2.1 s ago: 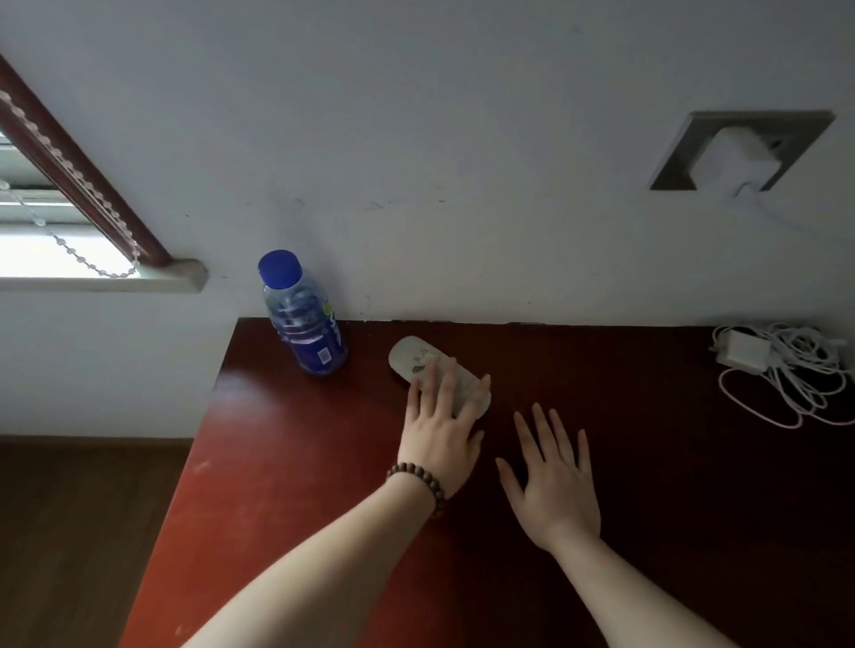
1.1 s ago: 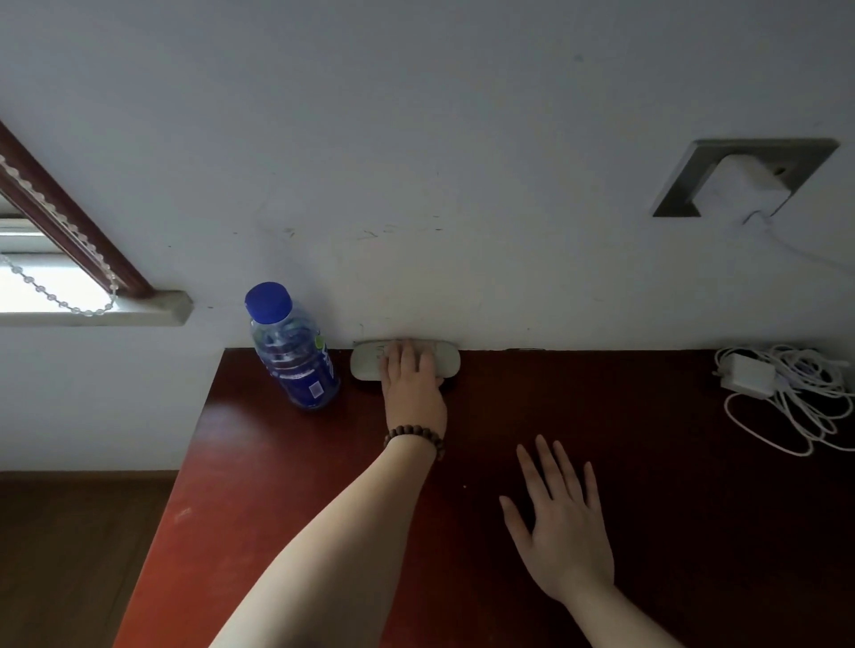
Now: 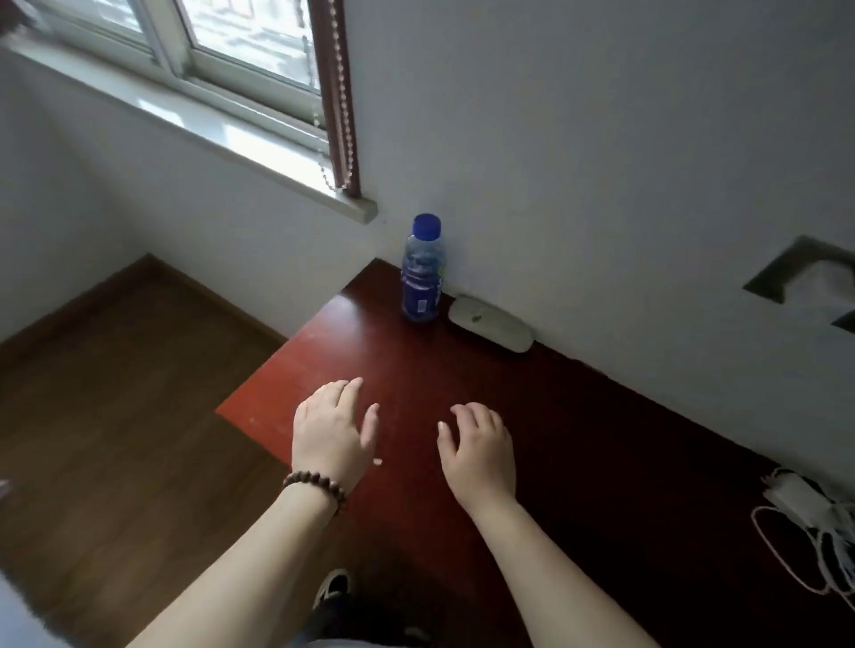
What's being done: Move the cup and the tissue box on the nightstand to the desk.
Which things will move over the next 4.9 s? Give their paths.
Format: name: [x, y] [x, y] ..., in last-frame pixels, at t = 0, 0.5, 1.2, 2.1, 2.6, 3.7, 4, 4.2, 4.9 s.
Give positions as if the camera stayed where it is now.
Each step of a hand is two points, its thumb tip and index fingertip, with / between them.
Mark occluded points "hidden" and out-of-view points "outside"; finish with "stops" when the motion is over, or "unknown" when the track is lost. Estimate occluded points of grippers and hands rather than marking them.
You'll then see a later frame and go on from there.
left hand: [373, 408]/[357, 384] [78, 475]/[52, 465] outside outside outside unknown
right hand: [443, 423]/[454, 409] [184, 430]/[195, 412] outside outside outside unknown

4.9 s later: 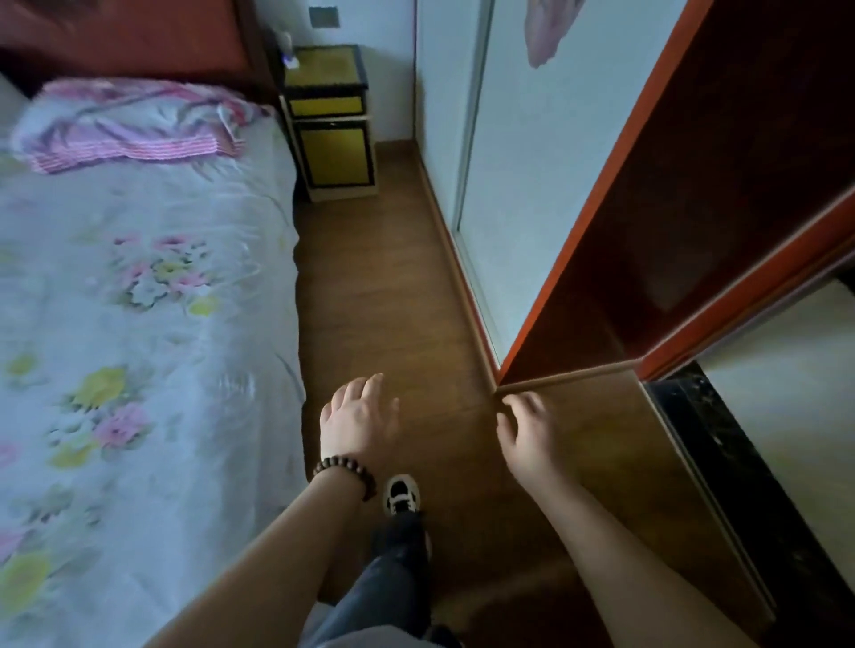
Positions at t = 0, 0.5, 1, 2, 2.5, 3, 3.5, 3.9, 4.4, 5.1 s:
white mug: [283, 43] [283, 43] [283, 43] [283, 43] [283, 43] [283, 43] [283, 40] [284, 30] outside [217, 61]
small blue tissue pack: [291, 61] [291, 61] [291, 61] [291, 61] [291, 61] [300, 53] [315, 42] [310, 30] outside [231, 63]
left hand: [394, 396]/[377, 372] [329, 207]/[313, 201] [315, 118]/[304, 116] [277, 29]/[268, 31] [267, 46]/[260, 44] [284, 42]/[277, 43] [292, 39]/[292, 41] [285, 27]/[289, 32] outside [242, 58]/[239, 58]
right hand: [500, 415]/[503, 400] [412, 212]/[415, 207] [383, 119]/[385, 120] [316, 32]/[320, 34] [279, 50]/[298, 45] [299, 56]/[305, 51] [313, 44]/[319, 37] [308, 33]/[313, 26] outside [246, 64]/[227, 62]

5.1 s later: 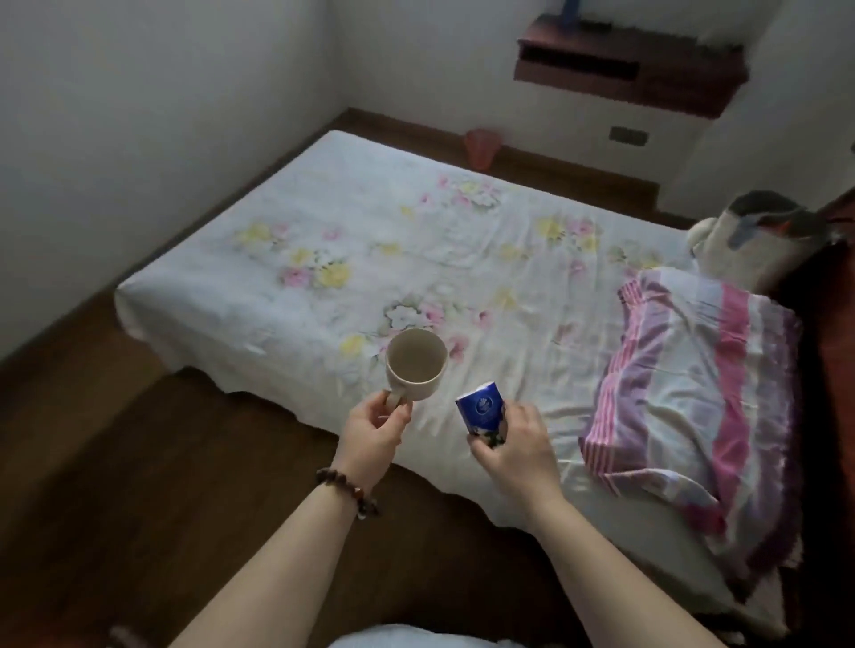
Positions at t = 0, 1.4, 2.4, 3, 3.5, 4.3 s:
white mug: [415, 363] outside outside [76, 72] [160, 21] outside
small blue tissue pack: [482, 413] [5, 247] [20, 150] [118, 100] [186, 48] [322, 17]
left hand: [410, 404]/[412, 399] outside outside [64, 81]/[66, 85] [149, 26]/[150, 32] [296, 2]/[293, 7]
right hand: [468, 434]/[492, 410] outside/[5, 237] [5, 155]/[27, 145] [106, 102]/[124, 99] [178, 52]/[189, 49] [314, 21]/[323, 18]

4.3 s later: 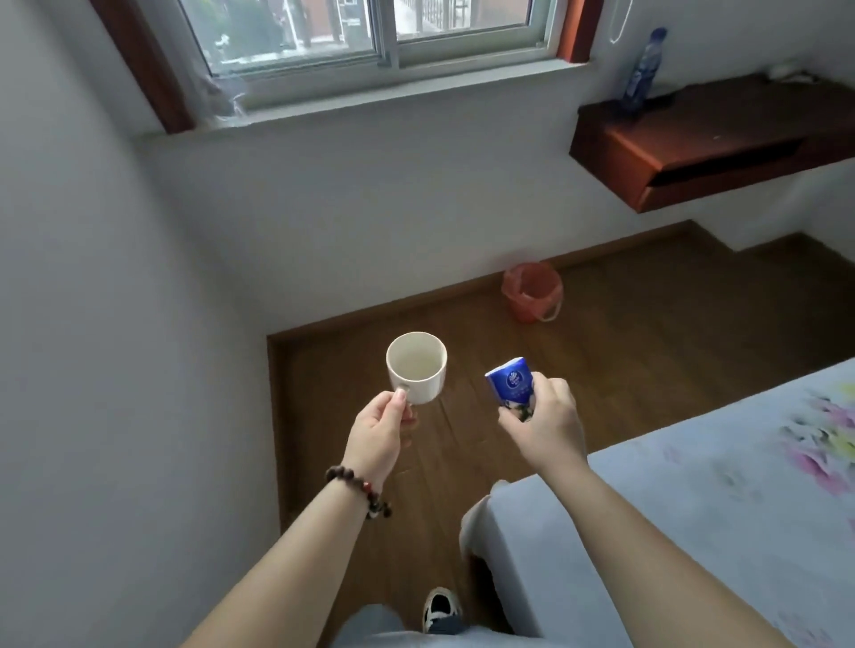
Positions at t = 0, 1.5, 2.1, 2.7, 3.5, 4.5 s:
white mug: [417, 366] [746, 151] [797, 99] [736, 79] [723, 68] [700, 71]
small blue tissue pack: [512, 386] [800, 198] outside [804, 97] [751, 103] [751, 105]
left hand: [401, 392]/[413, 416] [731, 147]/[722, 167] [785, 102]/[786, 112] [745, 80]/[730, 90] [746, 68]/[705, 53] [718, 72]/[688, 59]
right hand: [497, 408]/[519, 388] [780, 206]/[804, 205] [842, 152]/outside [798, 102]/[804, 95] [753, 108]/[749, 96] [753, 109]/[747, 98]

